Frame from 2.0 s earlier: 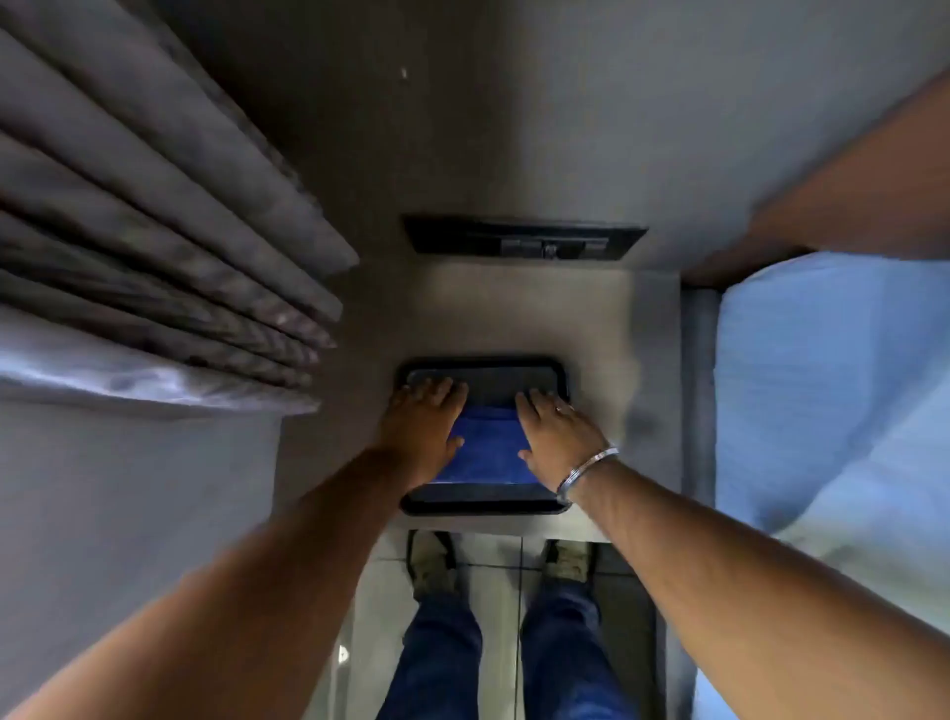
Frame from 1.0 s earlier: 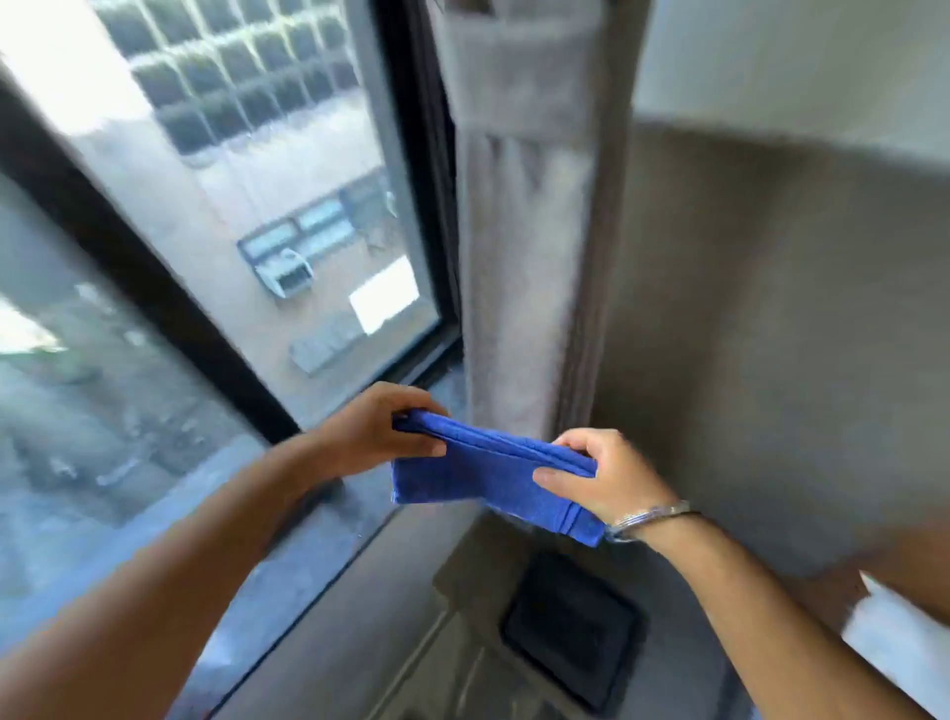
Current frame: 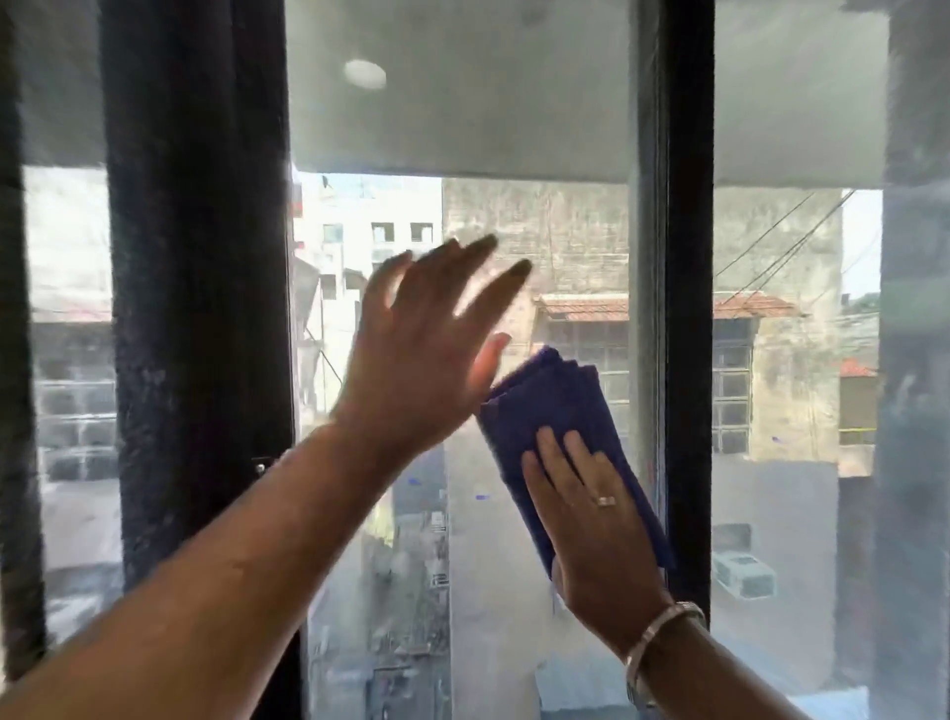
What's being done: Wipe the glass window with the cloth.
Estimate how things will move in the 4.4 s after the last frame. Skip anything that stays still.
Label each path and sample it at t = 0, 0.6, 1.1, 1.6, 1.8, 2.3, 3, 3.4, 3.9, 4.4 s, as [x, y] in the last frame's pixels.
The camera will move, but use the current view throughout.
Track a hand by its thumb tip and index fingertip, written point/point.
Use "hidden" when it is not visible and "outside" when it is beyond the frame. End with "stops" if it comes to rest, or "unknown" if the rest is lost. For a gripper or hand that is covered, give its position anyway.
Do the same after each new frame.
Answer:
folded blue cloth: [574, 475] [615, 430] [575, 514] [492, 536] [566, 473] [604, 492] [464, 534] [559, 441] [509, 498] [436, 537]
left hand: [492, 329]/[503, 263] [342, 380]/[300, 306] [342, 379]/[309, 312] [337, 378]/[309, 310] [341, 379]/[310, 309] [342, 378]/[310, 310] [339, 379]/[312, 309] [341, 380]/[309, 313] [360, 330]/[329, 251] [355, 329]/[332, 255]
right hand: [563, 527]/[537, 452] [579, 422]/[591, 352] [534, 517]/[504, 456] [462, 548]/[404, 513] [533, 468]/[496, 414] [561, 481]/[552, 423] [417, 550]/[393, 480] [508, 424]/[524, 355] [459, 496]/[429, 434] [393, 550]/[345, 497]

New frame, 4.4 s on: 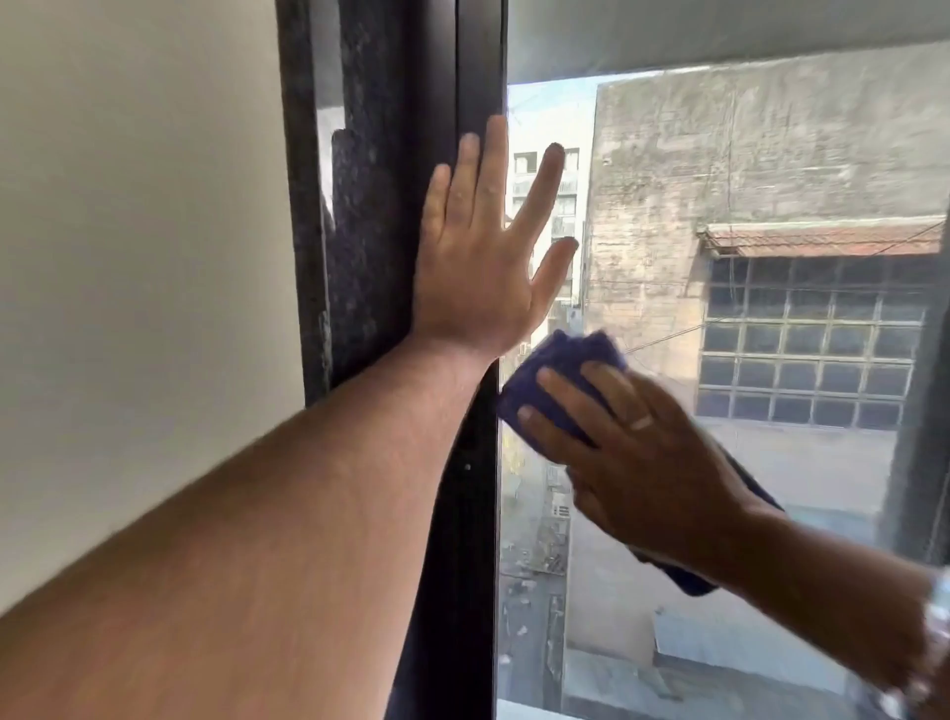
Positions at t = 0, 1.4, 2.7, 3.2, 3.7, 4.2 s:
folded blue cloth: [635, 460] [724, 551] [795, 236] [896, 316] [917, 353] [754, 462]
left hand: [562, 233]/[542, 149] [565, 246]/[533, 158] [535, 362]/[477, 295] [537, 362]/[480, 294] [534, 369]/[478, 298] [526, 366]/[479, 295]
right hand: [585, 466]/[539, 408] [675, 546]/[613, 486] [727, 236]/[700, 159] [823, 314]/[798, 230] [841, 340]/[844, 251] [696, 455]/[675, 380]

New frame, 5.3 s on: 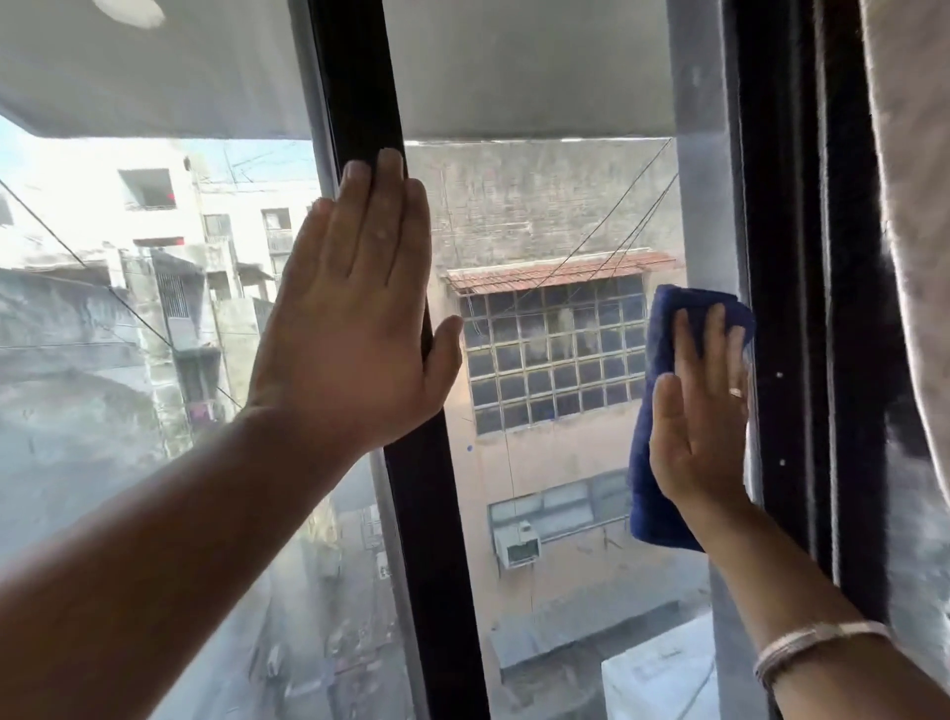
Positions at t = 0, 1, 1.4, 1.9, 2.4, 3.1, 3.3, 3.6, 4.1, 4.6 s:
folded blue cloth: [690, 416] [601, 471] [656, 447] [693, 416] [678, 418] [602, 350] [576, 478] [634, 334] [602, 326] [576, 451]
right hand: [665, 371]/[682, 313] [574, 438]/[572, 380] [619, 412]/[634, 352] [657, 378]/[680, 316] [644, 372]/[669, 314] [561, 308]/[581, 239] [526, 469]/[506, 406] [592, 290]/[617, 225] [559, 284]/[575, 217] [524, 433]/[530, 363]

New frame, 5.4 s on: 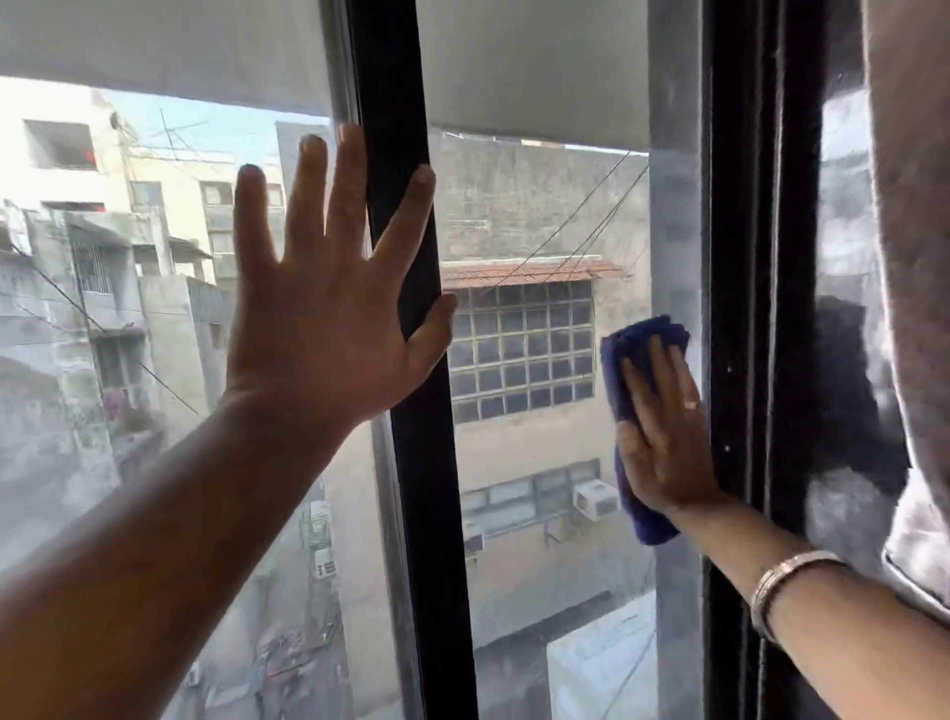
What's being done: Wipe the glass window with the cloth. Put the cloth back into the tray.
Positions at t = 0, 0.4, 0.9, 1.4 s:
folded blue cloth: [653, 426] [542, 415] [546, 440] outside
left hand: [453, 288]/[412, 164] [434, 275]/[419, 181] [518, 378]/[541, 331] outside
right hand: [620, 408]/[617, 348] [501, 451]/[449, 397] [543, 440]/[585, 424] outside

